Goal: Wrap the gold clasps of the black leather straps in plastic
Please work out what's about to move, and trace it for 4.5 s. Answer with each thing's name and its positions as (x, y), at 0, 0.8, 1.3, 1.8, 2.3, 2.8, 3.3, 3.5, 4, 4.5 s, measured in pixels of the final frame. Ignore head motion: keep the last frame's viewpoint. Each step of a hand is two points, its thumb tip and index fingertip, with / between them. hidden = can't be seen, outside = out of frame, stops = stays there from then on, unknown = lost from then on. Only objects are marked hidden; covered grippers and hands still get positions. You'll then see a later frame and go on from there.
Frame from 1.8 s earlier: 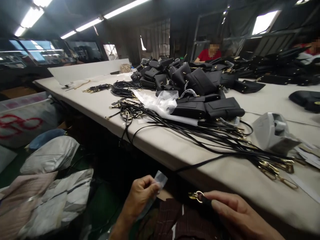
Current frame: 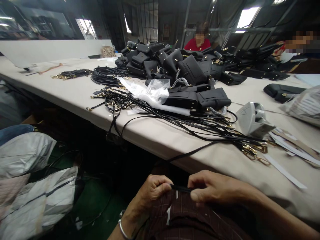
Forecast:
black leather strap with gold clasps: (182, 189) (185, 178) (181, 184) (190, 184) (192, 182) (193, 182) (193, 194) (196, 189) (199, 199) (194, 195)
long translucent plastic sleeve: (173, 189) (176, 180) (170, 182) (175, 185) (175, 185) (171, 195) (179, 195) (182, 195) (190, 200) hidden
left hand: (173, 186)/(174, 191) (181, 180)/(178, 172) (174, 176)/(170, 181) (176, 178)/(172, 181) (176, 180)/(172, 183) (173, 178)/(176, 187) (188, 194)/(186, 179) (191, 202)/(186, 173) (195, 201)/(187, 200) (197, 197)/(187, 196)
right hand: (192, 203)/(192, 202) (191, 187)/(183, 179) (191, 191)/(188, 188) (202, 184)/(202, 187) (214, 190)/(210, 190) (216, 189)/(207, 189) (203, 192)/(204, 203) (203, 193)/(201, 197) (207, 202)/(206, 207) (199, 200)/(195, 197)

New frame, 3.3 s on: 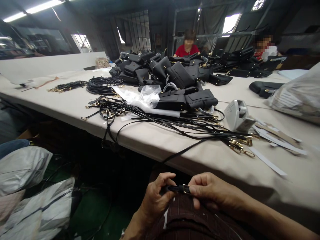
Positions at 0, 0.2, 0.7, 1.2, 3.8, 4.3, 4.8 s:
black leather strap with gold clasps: (180, 189) (184, 186) (186, 194) (183, 191) (56, 71) (118, 75) (197, 124)
long translucent plastic sleeve: (169, 193) (172, 192) (177, 195) hidden (46, 158) (92, 157) (139, 159)
left hand: (177, 191)/(175, 177) (179, 198)/(176, 171) (182, 196)/(175, 196) (184, 192)/(176, 193) (40, 69)/(38, 80) (107, 90)/(111, 89) (170, 122)/(175, 127)
right hand: (187, 185)/(190, 196) (190, 188)/(190, 192) (193, 195)/(192, 201) (188, 195)/(184, 193) unknown

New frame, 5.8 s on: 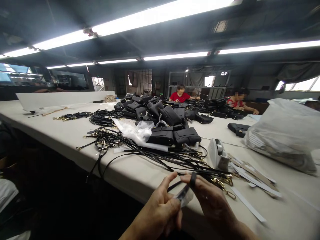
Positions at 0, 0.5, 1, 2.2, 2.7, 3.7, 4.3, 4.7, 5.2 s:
black leather strap with gold clasps: (190, 183) (186, 193) outside (152, 186) (141, 161) (144, 151) (152, 172) (166, 165) (166, 193)
long translucent plastic sleeve: (184, 197) (187, 216) outside (147, 190) (141, 163) (143, 154) (150, 174) (164, 170) (165, 194)
left hand: (183, 198)/(175, 175) (179, 202)/(172, 178) (187, 234)/outside (148, 179)/(151, 191) (134, 184)/(141, 199) (130, 176)/(135, 175) (147, 197)/(153, 201) (152, 202)/(158, 210) (155, 217)/(158, 211)
right hand: (192, 188)/(184, 177) (179, 225)/(170, 204) (192, 235)/outside (154, 179)/(143, 195) (138, 179)/(137, 180) (146, 141)/(131, 146) (152, 186)/(154, 191) (165, 150)/(164, 150) (167, 212)/(168, 211)

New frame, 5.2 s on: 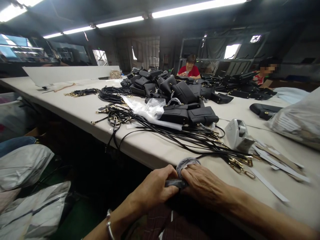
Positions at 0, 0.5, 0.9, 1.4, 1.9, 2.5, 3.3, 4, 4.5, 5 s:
black leather strap with gold clasps: (185, 168) (194, 195) (227, 201) (240, 198) (236, 199) (232, 198) (219, 169) (221, 170) (219, 165) (226, 173)
long translucent plastic sleeve: (184, 169) (194, 195) (223, 200) (236, 200) (232, 201) (231, 202) (219, 169) (221, 170) (215, 171) (225, 177)
white and brown paper strip: (270, 185) (270, 185) (270, 185) (270, 185) (270, 185) (270, 185) (270, 185) (260, 175) (254, 181) (216, 169)
left hand: (176, 188)/(178, 183) (189, 188)/(184, 194) (216, 205)/(207, 204) (234, 202)/(220, 195) (233, 200)/(231, 192) (237, 206)/(236, 204) (216, 182)/(221, 181) (212, 177)/(218, 178) (217, 169)/(214, 172) (227, 184)/(222, 186)
right hand: (185, 184)/(186, 183) (203, 188)/(216, 223) (227, 170)/(229, 208) (239, 170)/(247, 192) (231, 172)/(232, 187) (227, 174)/(223, 189) (227, 180)/(226, 180) (257, 175)/(259, 177) (254, 177)/(247, 175) (230, 183)/(221, 178)

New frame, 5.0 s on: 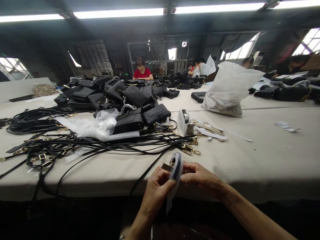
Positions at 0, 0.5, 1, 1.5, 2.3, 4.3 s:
black leather strap with gold clasps: (175, 168) (180, 169) (176, 169) (171, 169) (177, 167) (164, 161)
long translucent plastic sleeve: (175, 173) (180, 169) (176, 171) (173, 172) (177, 167) (164, 161)
white and brown paper strip: (167, 168) (175, 178) (173, 180) (171, 180) (174, 174) (160, 167)
left hand: (177, 180)/(175, 182) (181, 181)/(179, 179) (181, 183)/(174, 180) (173, 179)/(174, 179) (169, 183)/(174, 170) (163, 165)/(162, 165)
right hand: (177, 178)/(173, 175) (183, 179)/(178, 178) (177, 179)/(175, 176) (171, 177)/(172, 175) (175, 170)/(172, 167) (165, 170)/(168, 176)

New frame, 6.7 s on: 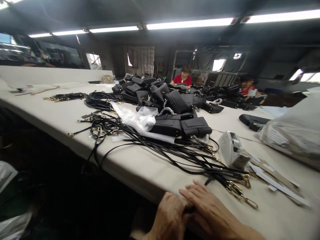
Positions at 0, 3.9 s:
left hand: (185, 211)/(188, 211) outside

